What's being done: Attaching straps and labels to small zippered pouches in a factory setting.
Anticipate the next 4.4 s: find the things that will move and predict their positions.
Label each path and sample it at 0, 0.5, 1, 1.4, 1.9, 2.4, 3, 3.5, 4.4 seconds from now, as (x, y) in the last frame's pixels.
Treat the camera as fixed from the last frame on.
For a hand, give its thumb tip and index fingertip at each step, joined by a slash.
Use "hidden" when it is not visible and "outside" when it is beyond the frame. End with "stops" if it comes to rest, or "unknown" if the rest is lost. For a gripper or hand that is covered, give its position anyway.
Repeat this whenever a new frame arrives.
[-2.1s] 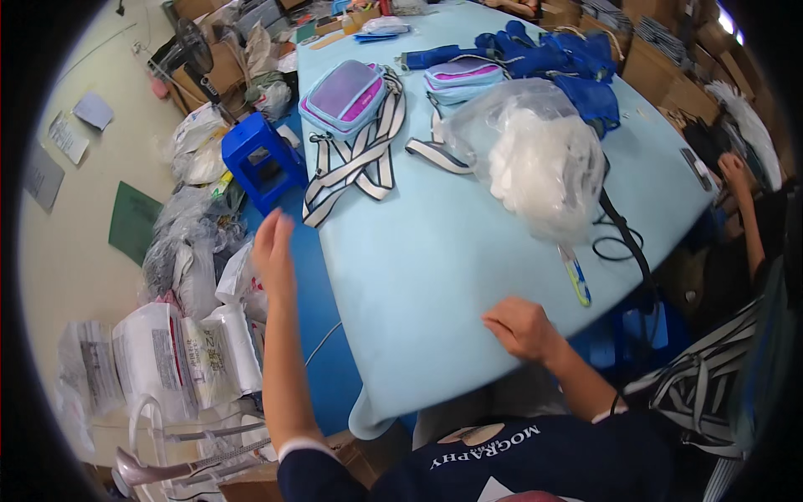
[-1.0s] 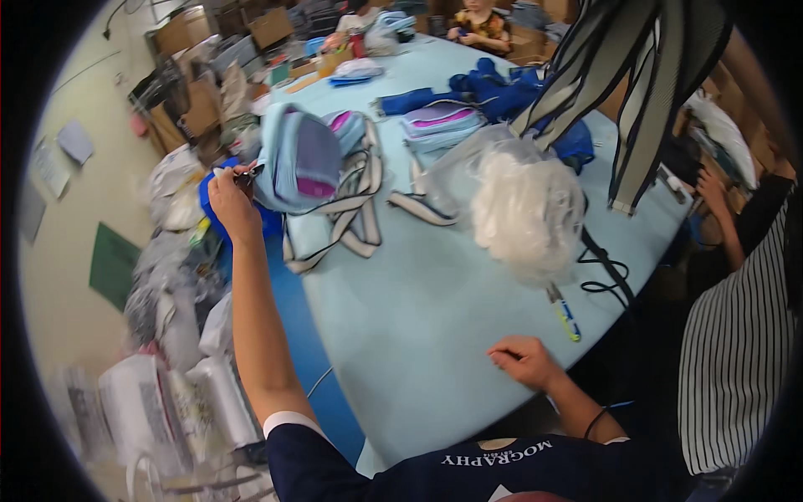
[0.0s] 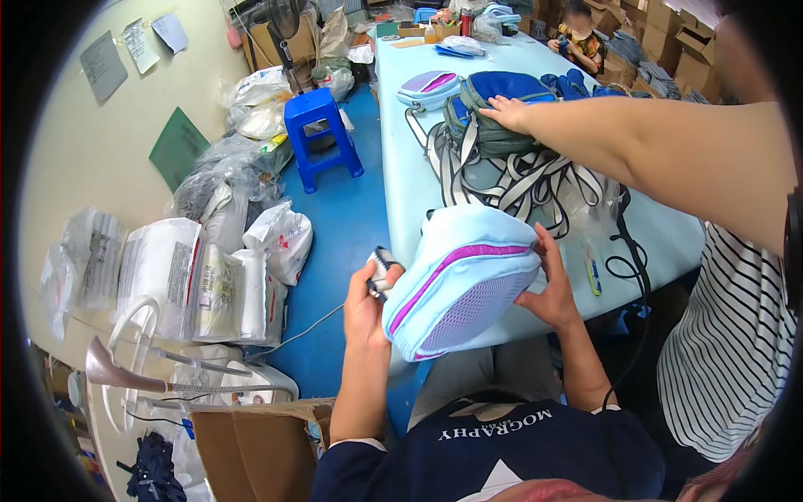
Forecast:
light blue and purple mesh pouch with striped strap: (462, 281) (501, 266) (503, 237) (506, 232) (505, 231) (498, 239) stops
light blue and purple mesh pouch with striped strap: (429, 89) (429, 89) (429, 89) (429, 89) (429, 89) (429, 89) (429, 89) (429, 89) (403, 49)
left hand: (367, 258)/(386, 269) (407, 257)/(421, 257) (460, 286)/(442, 243) (454, 274)/(431, 241) (455, 272)/(432, 236) (455, 279)/(434, 243) (449, 292)/(436, 252) (389, 116)/(390, 123) (392, 62)/(384, 57)
right hand: (511, 301)/(537, 231) (551, 237)/(570, 206) (557, 239)/(568, 227) (507, 363)/(504, 358) (472, 391)/(473, 388) (505, 386)/(506, 381) (556, 333)/(556, 331) (546, 288)/(544, 290) (537, 290)/(541, 296)

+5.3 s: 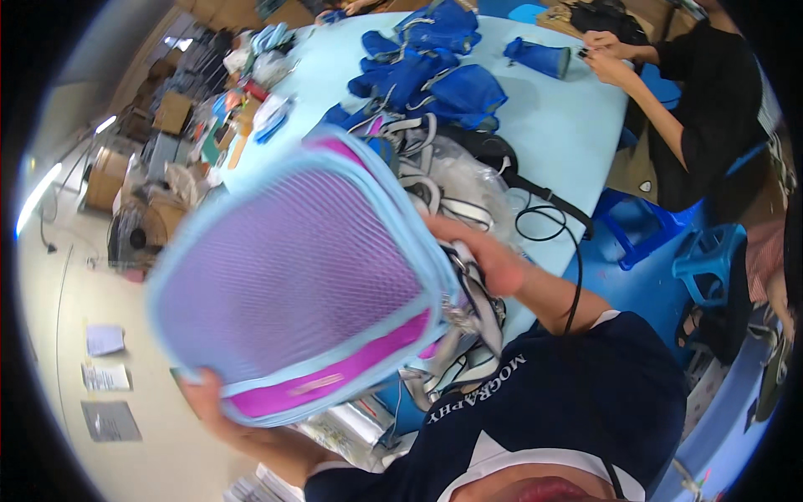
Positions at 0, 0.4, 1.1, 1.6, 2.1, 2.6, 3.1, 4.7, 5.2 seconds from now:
light blue and purple mesh pouch with striped strap: (301, 279) (456, 312) (471, 291) (468, 305) (460, 307) (470, 312) (474, 308) (458, 306) (380, 270)
light blue and purple mesh pouch with striped strap: (373, 125) (373, 125) (373, 125) (373, 125) (373, 125) (357, 141) (352, 144) hidden (176, 374)
stack of blue and grey-green pouches: (374, 151) (374, 151) (344, 181) (330, 177) stops
left hand: (197, 357)/(187, 338) (375, 287)/(384, 289) (350, 230)/(357, 217) (327, 223)/(336, 210) (411, 145)/(409, 139) (395, 131)/(390, 133) (385, 128)/(377, 128) unknown
right hand: (508, 290)/(407, 213) (516, 301)/(491, 283) (528, 279)/(507, 265) (521, 285)/(502, 272) (517, 285)/(500, 273) (515, 299)/(501, 295) (509, 299)/(497, 295) (513, 281)/(497, 274) (427, 247)/(412, 238)

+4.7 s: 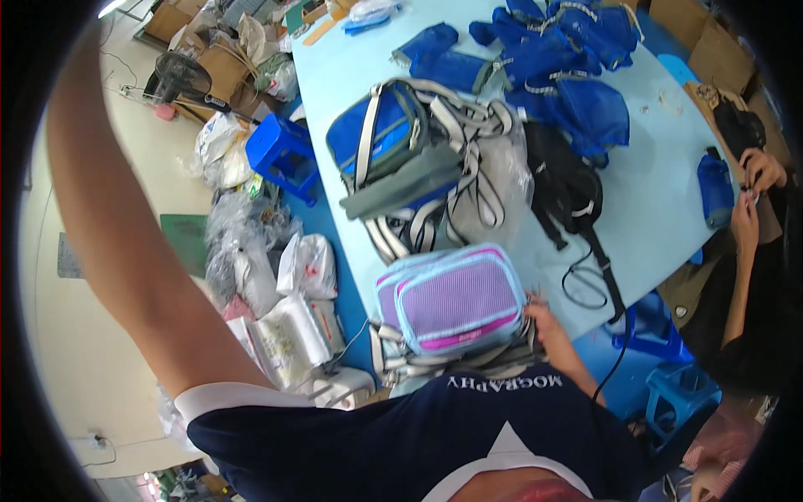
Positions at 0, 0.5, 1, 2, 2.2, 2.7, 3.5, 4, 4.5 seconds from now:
light blue and purple mesh pouch with striped strap: (391, 291) (391, 291) (391, 291) (391, 291) (391, 291) (391, 291) (378, 246) (382, 177) (396, 162)
light blue and purple mesh pouch with striped strap: (459, 301) (405, 239) (370, 135) (452, 229) (434, 318) (449, 330) (436, 327) (441, 326) (443, 326)
light blue and purple mesh pouch with striped strap: hidden (147, 280) (285, 293) (198, 313) (114, 300) (401, 157) (394, 160) (386, 117) (394, 99)
stack of blue and grey-green pouches: (386, 144) (386, 144) (386, 144) (386, 144) (386, 144) (386, 144) (386, 144) (382, 72) (390, 57)
right hand: (522, 309)/(511, 292) (463, 241)/(453, 220) (423, 124)/(438, 117) (553, 208)/(537, 203) (516, 255)/(494, 256) (504, 319)/(508, 310) (466, 320)/(473, 280) stops

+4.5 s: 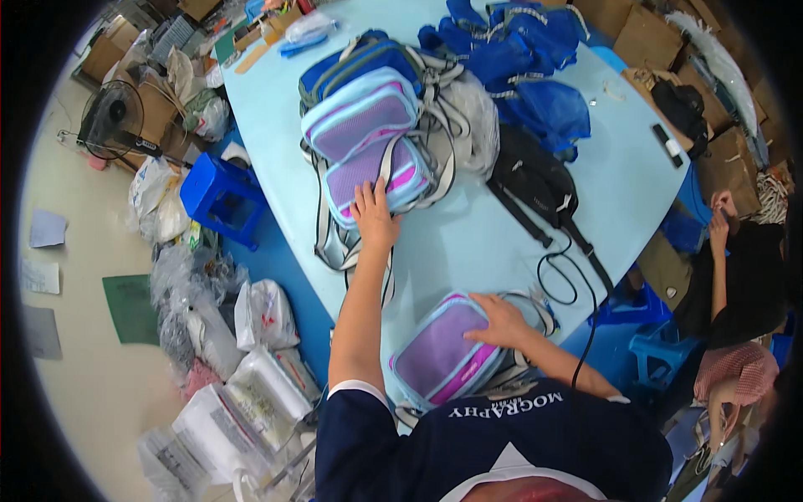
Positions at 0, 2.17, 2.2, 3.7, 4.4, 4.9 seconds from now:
light blue and purple mesh pouch with striped strap: (376, 181) (388, 247) stops
light blue and purple mesh pouch with striped strap: (448, 351) (431, 312) stops
light blue and purple mesh pouch with striped strap: (360, 113) hidden hidden (402, 277) stops
blue and yellow-green thread snips: (550, 314) (550, 314) (550, 314) (550, 314) (540, 292) (511, 381)
left hand: (393, 215)/(384, 182) (485, 432)/(476, 426) (479, 425)/(470, 420) (433, 394)/(419, 387) (458, 401)/(451, 382) (449, 402)/(441, 382)
right hand: (470, 335)/(474, 295) (466, 362)/(455, 355) (467, 362)/(456, 354) (488, 381)/(472, 377) (548, 293)/(555, 284) (519, 371)/(517, 366)

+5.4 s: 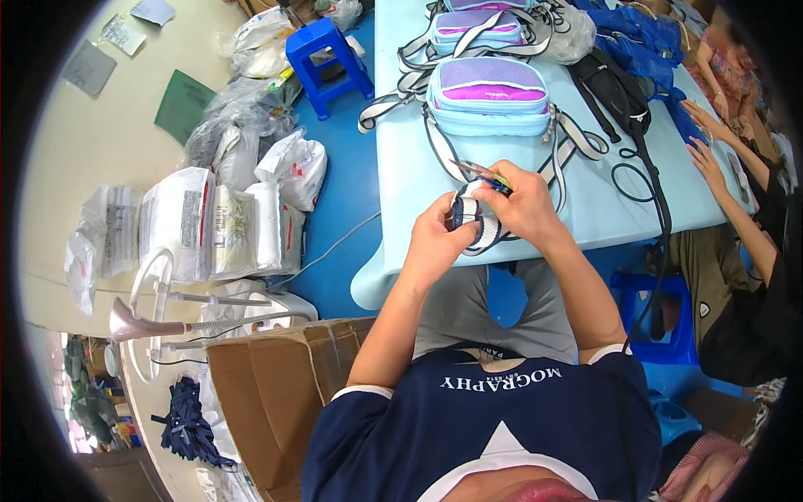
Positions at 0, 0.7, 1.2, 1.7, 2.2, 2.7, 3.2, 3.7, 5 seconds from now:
blue and yellow-green thread snips: (487, 177) (523, 209) (524, 209) (581, 201) (592, 220) stops
left hand: (476, 220)/(473, 199) (491, 208)/(492, 207) (489, 210)/(489, 209) (391, 240)/(382, 225) (360, 237)/(354, 239) (469, 250)/(459, 236) (428, 219)/(419, 193) (457, 201)/(449, 199) (434, 207)/(435, 184)
right hand: (480, 190)/(490, 177) (518, 226)/(525, 203) (525, 218)/(528, 205) (583, 211)/(598, 201) (489, 237)/(492, 215) (512, 245)/(491, 229) (542, 173)/(548, 197) (488, 224)/(494, 197) (517, 220)/(520, 213)

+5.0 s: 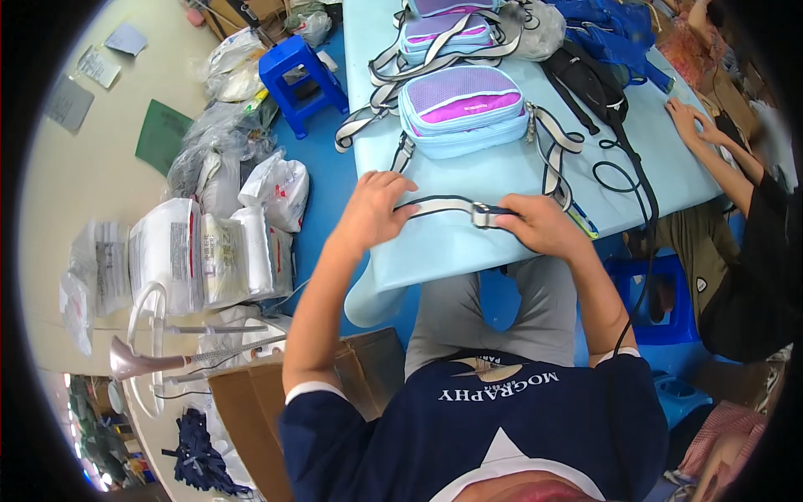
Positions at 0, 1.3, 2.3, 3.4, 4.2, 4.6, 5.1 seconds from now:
blue and yellow-green thread snips: (581, 220) (573, 212) (452, 167) (560, 191) (454, 159) stops
left hand: (418, 219)/(416, 196) (398, 150)/(381, 144) (413, 145)/(424, 151) (404, 137)/(412, 143) (421, 152)/(428, 156) stops
right hand: (501, 224)/(503, 217) (575, 220)/(587, 203) (461, 181)/(466, 166) (556, 209)/(563, 192) (466, 173)/(469, 160) (471, 173)/(471, 161) (465, 175)/(467, 164)

